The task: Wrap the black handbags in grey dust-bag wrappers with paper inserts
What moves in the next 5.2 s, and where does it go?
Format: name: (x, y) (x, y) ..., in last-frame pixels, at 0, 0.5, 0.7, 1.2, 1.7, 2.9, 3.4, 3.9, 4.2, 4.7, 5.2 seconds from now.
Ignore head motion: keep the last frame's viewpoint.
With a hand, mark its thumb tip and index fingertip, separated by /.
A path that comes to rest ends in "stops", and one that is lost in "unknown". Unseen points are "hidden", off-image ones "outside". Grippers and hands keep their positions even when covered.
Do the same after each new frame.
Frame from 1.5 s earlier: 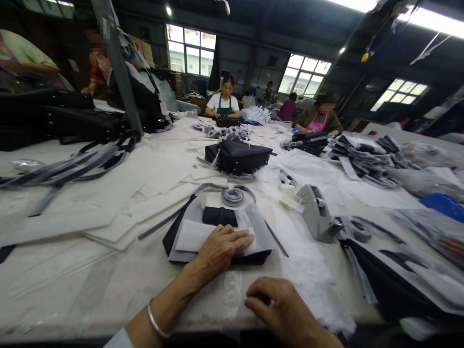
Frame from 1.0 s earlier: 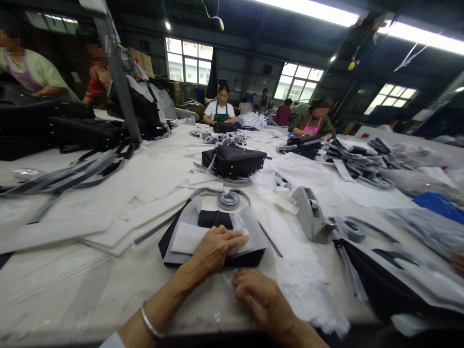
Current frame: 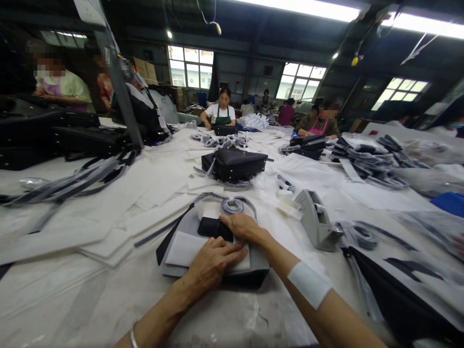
black handbag in grey wrapper: (215, 246) (218, 247) (218, 248) (217, 249) (218, 250) (227, 237) (227, 243) (223, 242) (222, 239) (223, 244) (221, 243)
white foam sheet insert: (207, 253) (208, 254) (209, 254) (208, 253) (209, 255) (215, 251) (215, 249) (218, 247) (218, 240) (218, 252) (219, 250)
white foam tube: hidden hidden hidden hidden hidden hidden hidden hidden (231, 279) (215, 285) (216, 284)
translucent paper strip: (243, 244) (244, 242) (245, 249) (249, 315) (249, 347) (254, 322) (253, 325) (256, 317) (258, 329) (258, 336) (262, 335)
left hand: (233, 263)/(247, 254) (235, 267)/(249, 262) (234, 269)/(249, 265) (234, 273)/(250, 269) (237, 291)/(249, 273) (249, 264)/(252, 245) (246, 263)/(254, 249) (248, 265)/(256, 252) (250, 261)/(256, 248) (252, 275)/(256, 255) (252, 278)/(258, 261)
right hand: (221, 221)/(223, 225) (238, 224)/(238, 228) (242, 239)/(242, 238) (250, 274)/(244, 273) (251, 344)/(235, 341) outside unknown

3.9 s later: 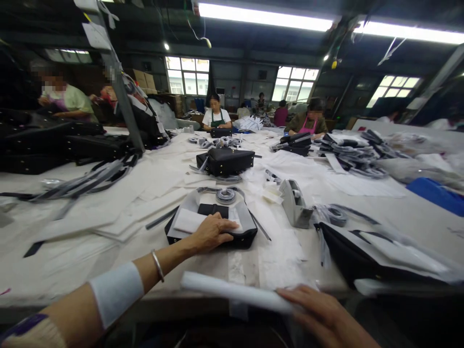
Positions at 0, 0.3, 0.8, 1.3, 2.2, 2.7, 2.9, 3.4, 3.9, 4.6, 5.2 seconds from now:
white foam tube: hidden (216, 243) (205, 252) (207, 253) (203, 251) (204, 254) (203, 254) (204, 253) (197, 253) stops
translucent paper strip: (237, 276) (238, 283) (237, 286) (239, 285) (239, 235) (235, 230) (236, 229) (233, 224) stops
left hand: (231, 237)/(238, 227) (232, 234)/(239, 225) (235, 244)/(238, 229) (235, 247)/(239, 233) (230, 241)/(237, 238) (232, 248)/(236, 234) (233, 246)/(236, 234) (233, 244)/(238, 235) (232, 242)/(237, 234) (229, 240)/(239, 235) (229, 240)/(239, 235)

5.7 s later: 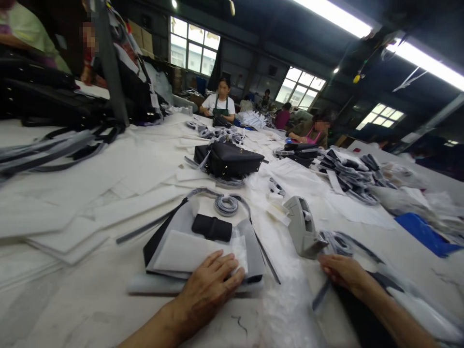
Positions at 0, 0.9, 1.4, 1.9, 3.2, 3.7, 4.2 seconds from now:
white foam sheet insert: (199, 255) (198, 259) (198, 265) (200, 258) stops
white foam tube: (194, 286) (193, 294) (192, 301) (195, 291) (192, 287) stops
translucent paper strip: (239, 253) (240, 260) (240, 254) (237, 250) (235, 244) stops
left hand: (237, 285)/(245, 273) (239, 281)/(243, 273) (240, 278)/(242, 273) (239, 283)/(244, 272) (201, 224)/(201, 214) (197, 217)/(197, 211) (201, 210)/(201, 201)

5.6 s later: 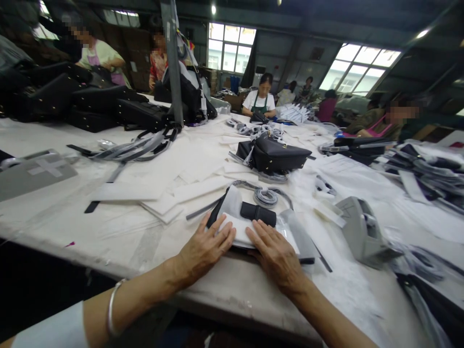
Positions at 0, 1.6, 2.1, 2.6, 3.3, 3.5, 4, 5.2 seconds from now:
black handbag in grey wrapper: (254, 227) hidden hidden (249, 205) (244, 200) (244, 197) (235, 192) (235, 189)
white foam sheet insert: (250, 235) hidden hidden (242, 199) (237, 193) (237, 190) hidden hidden
white foam tube: (246, 250) hidden hidden (249, 212) (246, 203) (246, 201) (236, 196) (237, 193)
translucent paper strip: (285, 232) hidden hidden (274, 199) (266, 189) (266, 188) (253, 183) (252, 181)
translucent paper strip: hidden hidden hidden (294, 248) (265, 260) (254, 250) (241, 246) hidden
right hand: (254, 245)/(247, 230) (360, 222)/(357, 226) (339, 212)/(333, 214) (288, 237)/(284, 238) (245, 308)/(249, 308) (267, 236)/(262, 234) (242, 209)/(240, 204) unknown

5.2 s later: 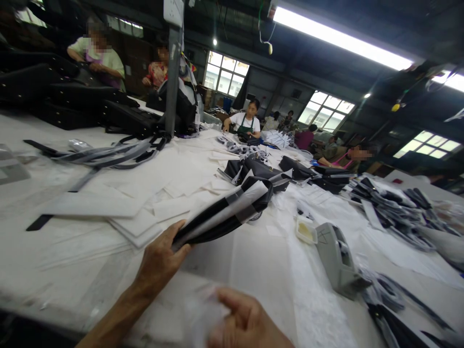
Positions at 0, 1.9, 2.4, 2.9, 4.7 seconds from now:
black handbag in grey wrapper: (223, 211) (241, 255) stops
white foam tube: (225, 215) (249, 284) hidden hidden (248, 288)
translucent paper strip: (241, 204) (276, 261) hidden hidden (273, 260)
left hand: (185, 239)/(184, 221) (226, 284)/(235, 271) unknown

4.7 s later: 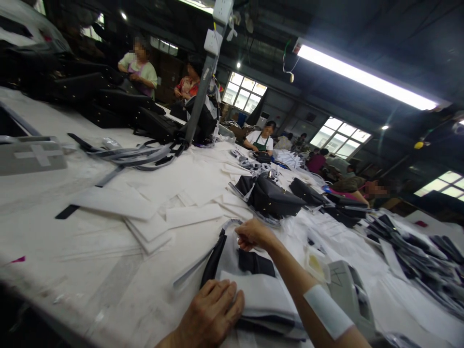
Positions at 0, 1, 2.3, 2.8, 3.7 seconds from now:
white foam sheet insert: (254, 293) (256, 295) (250, 287) (246, 285) (246, 286)
white foam tube: (257, 323) (253, 315) (252, 309) (249, 307) (248, 307)
translucent paper strip: hidden (234, 264) (238, 229) (235, 229) hidden
left hand: (236, 310)/(244, 295) (228, 298)/(242, 290) (232, 296)/(242, 289) stops

